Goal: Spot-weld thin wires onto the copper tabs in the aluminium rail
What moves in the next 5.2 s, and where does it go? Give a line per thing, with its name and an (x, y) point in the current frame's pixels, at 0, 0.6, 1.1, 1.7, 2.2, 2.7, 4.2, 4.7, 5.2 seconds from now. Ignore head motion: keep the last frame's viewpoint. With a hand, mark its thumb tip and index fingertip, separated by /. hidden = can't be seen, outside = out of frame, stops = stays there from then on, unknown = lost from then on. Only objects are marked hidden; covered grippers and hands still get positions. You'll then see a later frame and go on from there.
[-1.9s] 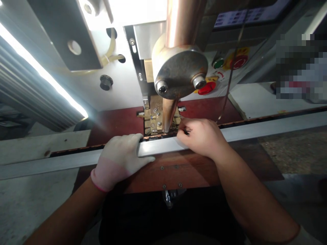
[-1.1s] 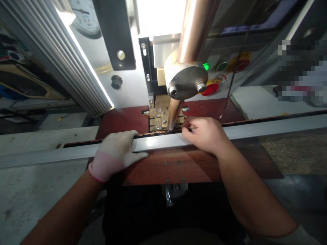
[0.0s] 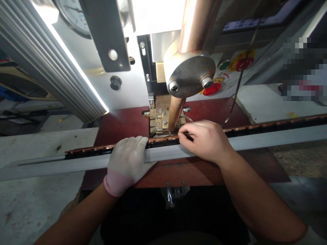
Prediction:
long aluminium rail with copper tabs: (166, 152) (167, 152) (169, 153) (166, 151) (167, 146) (168, 143) (168, 152) (168, 147) (168, 145)
long thin metal wire: (237, 94) (245, 95) (240, 94) (240, 91) (242, 94) (242, 92) (235, 94) (234, 93) (245, 94)
left hand: (159, 158)/(148, 142) (158, 157)/(150, 141) (160, 157)/(160, 138) (157, 155)/(143, 142) (156, 155)/(144, 146) (154, 154)/(143, 141) (161, 157)/(147, 143) stops
right hand: (183, 133)/(182, 137) (183, 132)/(181, 136) (184, 134)/(183, 138) (187, 132)/(187, 136) (187, 129)/(185, 131) (185, 128)/(184, 128) (184, 134)/(183, 137) (187, 131)/(187, 134) (185, 130)/(186, 132)

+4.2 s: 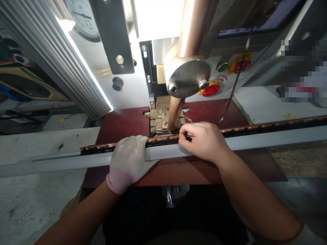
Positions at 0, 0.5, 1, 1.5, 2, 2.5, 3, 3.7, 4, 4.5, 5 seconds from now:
long aluminium rail with copper tabs: (168, 151) (168, 146) (168, 144) (168, 142) (169, 142) (169, 143) (168, 143) (170, 150) stops
long thin metal wire: (232, 95) (231, 94) (242, 96) (228, 94) (228, 94) (237, 93) (234, 94) (233, 91) (223, 92) (244, 94) (243, 93)
left hand: (161, 156)/(147, 142) (161, 155)/(147, 142) (160, 155)/(146, 142) (159, 152)/(147, 139) (160, 153)/(146, 139) (157, 153)/(147, 139) (146, 154)/(137, 140) (158, 155)/(146, 144) stops
right hand: (183, 134)/(182, 137) (186, 131)/(186, 134) (185, 130)/(185, 132) (184, 129)/(184, 130) (185, 129)/(184, 130) (185, 130)/(184, 130) (186, 130)/(185, 131) (190, 131)/(189, 135) (186, 133)/(186, 138) (180, 132)/(179, 135) (181, 133)/(181, 136)

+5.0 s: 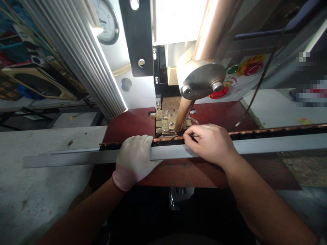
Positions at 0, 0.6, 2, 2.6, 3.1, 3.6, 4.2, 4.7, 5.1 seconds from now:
long aluminium rail with copper tabs: (176, 151) (176, 151) (176, 151) (176, 147) (176, 144) (175, 143) (177, 143) (177, 149) (178, 153)
long thin metal wire: (254, 95) (249, 95) (241, 95) (236, 96) (247, 95) (249, 97) (241, 94) (248, 96) (238, 96)
right hand: (188, 134)/(187, 137) (187, 133)/(186, 136) (193, 134)/(194, 139) (193, 134)/(193, 137) (193, 131)/(192, 134) (192, 131)/(191, 132) (193, 131)/(192, 133) (194, 136)/(194, 139) (202, 131)/(202, 136)

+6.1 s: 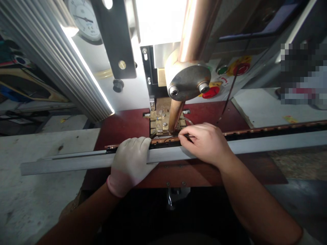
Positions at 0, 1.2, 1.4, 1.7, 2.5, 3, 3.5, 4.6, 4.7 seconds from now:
long aluminium rail with copper tabs: (171, 154) (172, 153) (172, 152) (172, 147) (171, 144) (172, 144) (172, 144) (172, 153) (172, 153)
long thin metal wire: (229, 94) (221, 94) (222, 95) (226, 86) (221, 92) (233, 94) (233, 94) (238, 96) (236, 96)
left hand: (159, 157)/(150, 144) (161, 157)/(150, 143) (162, 157)/(150, 143) (160, 157)/(149, 143) (159, 154)/(149, 138) (151, 155)/(144, 140) (150, 154)/(141, 140) (162, 158)/(149, 145) (161, 158)/(149, 145)
right hand: (183, 135)/(182, 137) (191, 138)/(194, 143) (190, 137)/(193, 142) (188, 136)/(190, 139) (185, 131)/(186, 132) (185, 130)/(185, 132) (187, 131)/(186, 132) (182, 135)/(181, 138) (182, 134)/(181, 137)

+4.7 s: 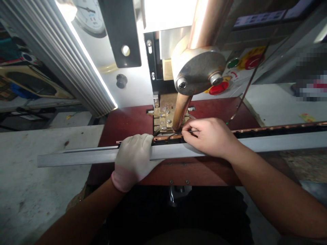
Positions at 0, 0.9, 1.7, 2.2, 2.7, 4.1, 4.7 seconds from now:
long aluminium rail with copper tabs: (176, 150) (175, 151) (176, 152) (176, 151) (176, 151) (175, 145) (175, 140)
long thin metal wire: (247, 90) (235, 87) (242, 89) (230, 90) (247, 91) (240, 88) (248, 85)
left hand: (164, 155)/(152, 142) (163, 155)/(158, 140) (166, 155)/(163, 138) (166, 155)/(163, 139) (165, 155)/(162, 139) (159, 153)/(149, 139) (159, 150)/(150, 137)
right hand: (186, 131)/(184, 134) (188, 134)/(186, 135) (185, 134)/(184, 136) (188, 134)/(187, 137) (187, 134)/(187, 137) (190, 134)/(191, 136) (190, 129)/(191, 130)

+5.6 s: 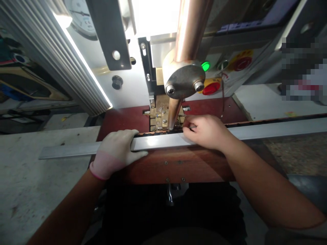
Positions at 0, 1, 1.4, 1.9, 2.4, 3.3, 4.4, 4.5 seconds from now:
long aluminium rail with copper tabs: (171, 140) (171, 150) (172, 149) (172, 149) (171, 150) (171, 148) (170, 143) (171, 143)
long thin metal wire: (223, 88) (220, 87) (230, 89) (229, 89) (214, 89) (221, 90) stops
left hand: (145, 151)/(137, 134) (158, 155)/(148, 141) (160, 155)/(148, 141) (161, 155)/(148, 140) (161, 154)/(148, 141) (161, 155)/(149, 139) (158, 153)/(148, 139) (159, 153)/(148, 139)
right hand: (186, 128)/(185, 130) (184, 130)/(182, 134) (183, 134)/(183, 136) (182, 133)/(181, 135) (179, 142)/(176, 145) (186, 133)/(187, 135) (184, 128)/(185, 130) (184, 128)/(185, 131)

